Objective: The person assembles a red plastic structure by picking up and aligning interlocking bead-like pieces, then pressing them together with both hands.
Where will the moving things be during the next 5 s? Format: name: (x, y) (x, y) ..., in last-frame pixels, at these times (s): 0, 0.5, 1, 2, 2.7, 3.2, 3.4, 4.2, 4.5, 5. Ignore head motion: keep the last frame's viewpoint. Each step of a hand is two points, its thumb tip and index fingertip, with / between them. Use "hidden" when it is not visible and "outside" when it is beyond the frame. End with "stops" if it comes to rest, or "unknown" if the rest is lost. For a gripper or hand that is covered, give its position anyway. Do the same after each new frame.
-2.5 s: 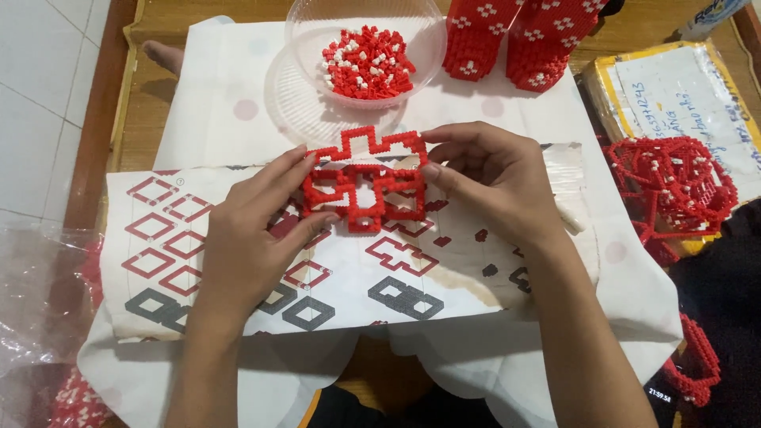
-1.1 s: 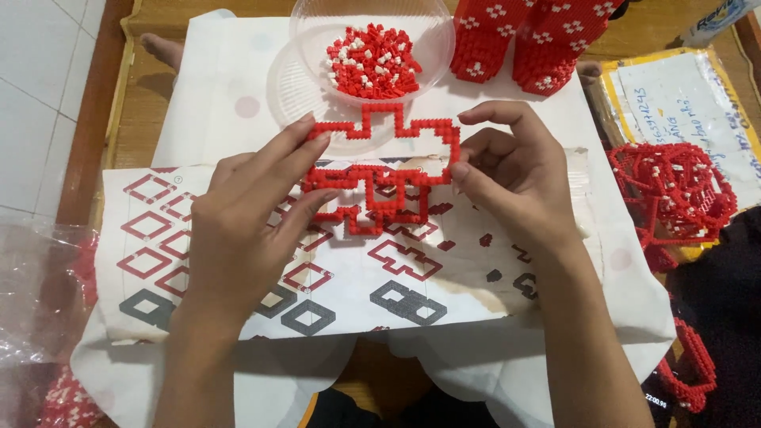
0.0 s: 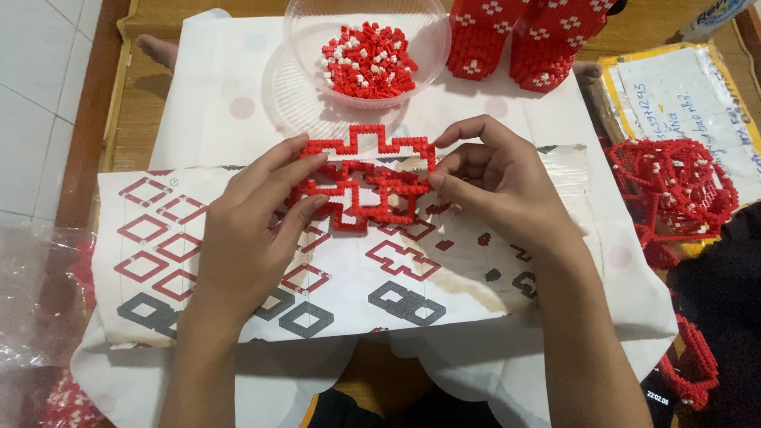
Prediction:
red cross-shaped brick frame: (366, 163) (362, 177) (361, 180) (355, 188) stops
left hand: (317, 197)/(322, 155) (307, 202)/(318, 162) (312, 206)/(319, 165) (309, 208)/(314, 168) (307, 201)/(309, 167) (287, 185)/(309, 160) (286, 184)/(294, 153) (301, 191)/(304, 165) (299, 197)/(300, 164) (266, 186)/(267, 179)
right hand: (432, 177)/(440, 149) (424, 196)/(432, 185) (422, 202)/(429, 191) (413, 210)/(420, 200) (418, 213)/(421, 194) (415, 212)/(421, 184) (417, 210)/(422, 183) (419, 208)/(407, 165) (413, 210)/(401, 173) (416, 210)/(403, 173)

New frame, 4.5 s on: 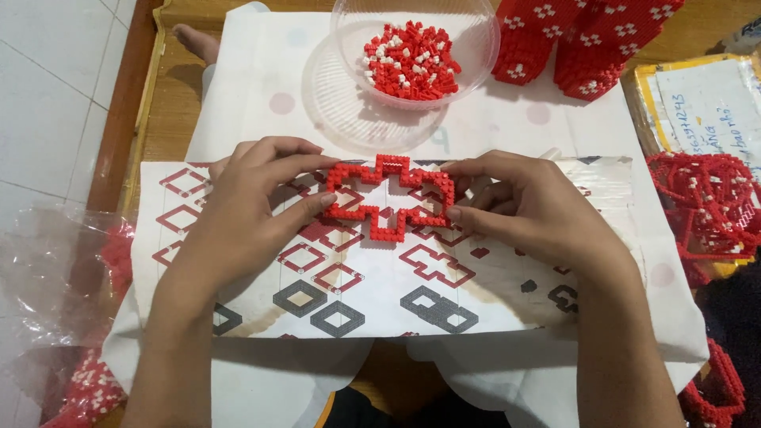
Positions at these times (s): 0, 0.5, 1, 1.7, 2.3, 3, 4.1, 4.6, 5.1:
red cross-shaped brick frame: (390, 196) (391, 195) (391, 196) (414, 159) (414, 118) (417, 117) (412, 128) (412, 128) (421, 130)
red cross-shaped brick frame: (390, 202) (391, 202) (391, 203) (414, 166) (414, 124) (417, 124) (412, 135) (412, 134) (422, 139)
left hand: (334, 196)/(335, 162) (302, 183)/(302, 176) (322, 193)/(327, 203) (334, 177)/(337, 140) (332, 134)/(336, 106) (332, 140)/(338, 109) (359, 155)/(346, 110) (359, 156)/(343, 111) (353, 164)/(339, 119)
right hand: (449, 216)/(436, 176) (451, 216)/(438, 177) (452, 215)/(444, 172) (484, 184)/(493, 117) (495, 134)/(500, 89) (496, 132)/(501, 91) (489, 139)/(505, 127) (481, 152)/(492, 132) (484, 157)/(489, 115)

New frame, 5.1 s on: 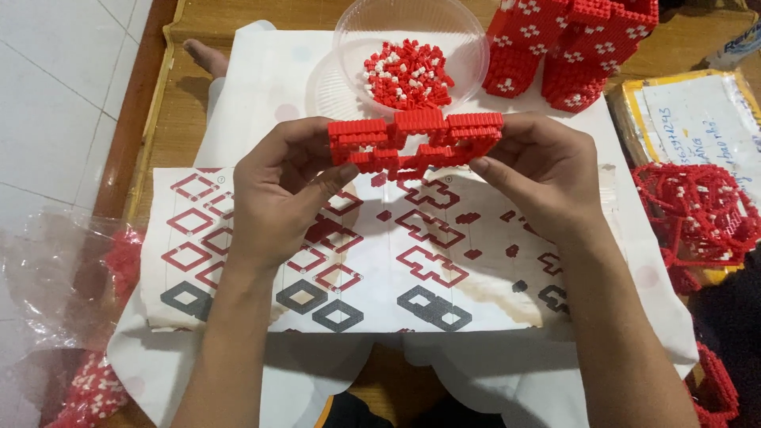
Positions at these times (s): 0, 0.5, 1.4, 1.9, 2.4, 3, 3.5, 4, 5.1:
red cross-shaped brick frame: (415, 139) (402, 152) (443, 165) (443, 155) (431, 144) (440, 143) (451, 157) (459, 138) (458, 145)
red cross-shaped brick frame: (415, 147) (402, 161) (443, 174) (443, 165) (431, 150) (440, 149) (451, 167) (459, 147) (458, 156)
left hand: (352, 170)/(339, 129) (377, 188)/(355, 132) (418, 203)/(408, 144) (420, 194)/(403, 133) (423, 191)/(402, 121) (407, 180)/(395, 129) (408, 186)/(388, 144) (401, 186)/(365, 114) (388, 183)/(359, 120)
right hand: (473, 164)/(477, 126) (462, 200)/(470, 139) (449, 188)/(452, 173) (432, 200)/(437, 166) (433, 190)/(442, 157) (443, 183)/(446, 150) (442, 181)/(447, 152) (455, 173)/(460, 149) (451, 176)/(456, 141)

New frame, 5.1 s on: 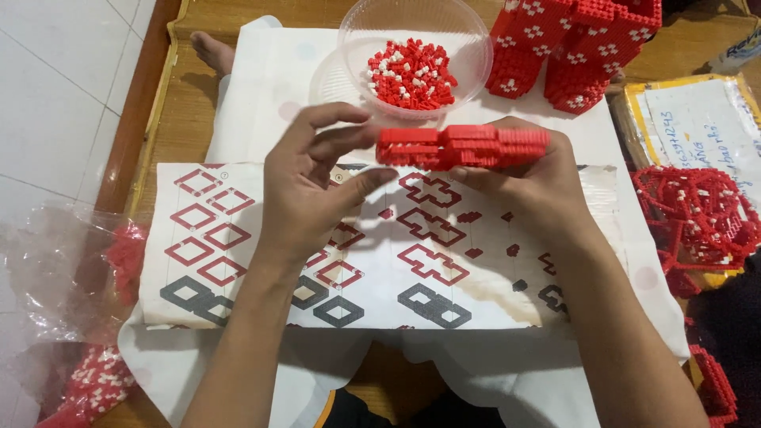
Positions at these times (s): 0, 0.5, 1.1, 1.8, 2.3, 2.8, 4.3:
red cross-shaped brick frame: (461, 144) (451, 155) (456, 172) (447, 178) (441, 187) (449, 191) (431, 179)
red cross-shaped brick frame: (461, 155) (451, 164) (456, 180) (447, 186) (441, 195) (449, 199) (431, 187)
left hand: (392, 180)/(363, 116) (388, 170)/(386, 140) (415, 198)/(412, 158) (418, 196)/(415, 169) (417, 200)/(422, 179) (432, 216)/(426, 181) (407, 195)/(406, 167)
right hand: (453, 174)/(459, 139) (453, 182)/(463, 141) (458, 191)/(466, 160) (450, 199)/(461, 172) (435, 198)/(434, 174) (433, 206)/(440, 184) (438, 211)/(442, 160)

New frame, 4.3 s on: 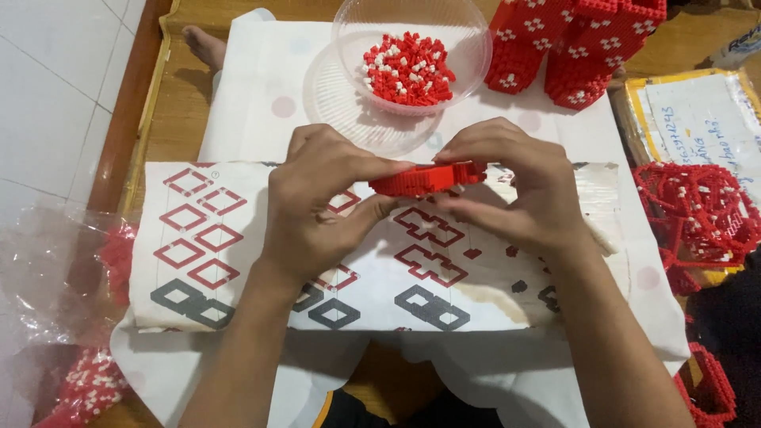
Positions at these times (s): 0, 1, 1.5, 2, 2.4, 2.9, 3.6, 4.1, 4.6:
red cross-shaped brick frame: (428, 177) (474, 247) (482, 252) (473, 247) (447, 227) (467, 209) (468, 232) (469, 237) (462, 237)
red cross-shaped brick frame: (428, 185) (474, 259) (482, 264) (473, 260) (446, 239) (466, 219) (467, 243) (469, 247) (462, 247)
left hand: (404, 194)/(402, 166) (468, 277)/(466, 233) (472, 275)/(470, 236) (483, 284)/(460, 239) (433, 260)/(405, 211) (405, 228)/(404, 193) (430, 244)/(439, 226) (420, 237)/(438, 212) (427, 252)/(441, 215)
right hand: (435, 210)/(440, 157) (484, 278)/(484, 231) (489, 274)/(488, 236) (492, 270)/(477, 230) (475, 261)/(480, 208) (438, 257)/(474, 169) (472, 250)/(487, 221) (444, 265)/(480, 208) (456, 267)/(475, 233)

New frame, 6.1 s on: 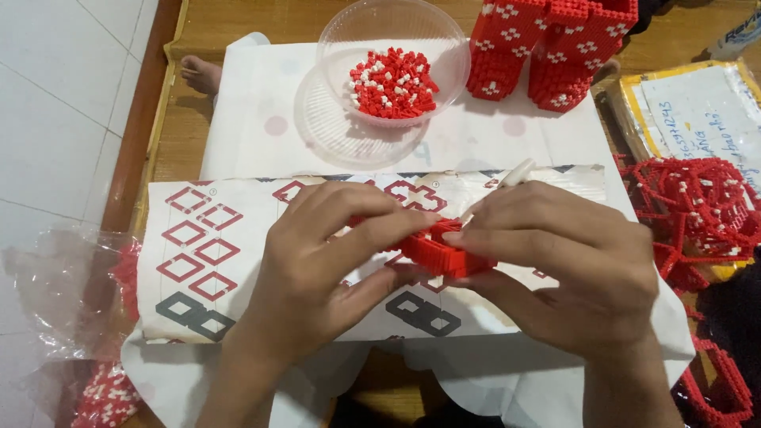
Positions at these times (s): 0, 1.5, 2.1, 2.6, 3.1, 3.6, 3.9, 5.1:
red cross-shaped brick frame: (434, 244) (425, 238) (423, 199) (423, 214) (427, 210) (419, 209) (411, 200) (382, 148)
red cross-shaped brick frame: (434, 253) (425, 247) (423, 209) (423, 223) (427, 218) (419, 217) (411, 206) (383, 153)
left hand: (411, 255)/(430, 217) (413, 254)/(415, 223) (402, 227)/(394, 177) (409, 235)/(401, 206) (394, 222)/(390, 202) (403, 251)/(381, 204) (383, 215)/(381, 196) (370, 203)/(364, 183)
right hand: (444, 275)/(452, 239) (439, 263)/(445, 219) (429, 212)/(432, 188) (419, 236)/(419, 194) (438, 221)/(448, 192) (441, 225)/(445, 193) (439, 216)/(443, 152) (423, 135)/(413, 116)

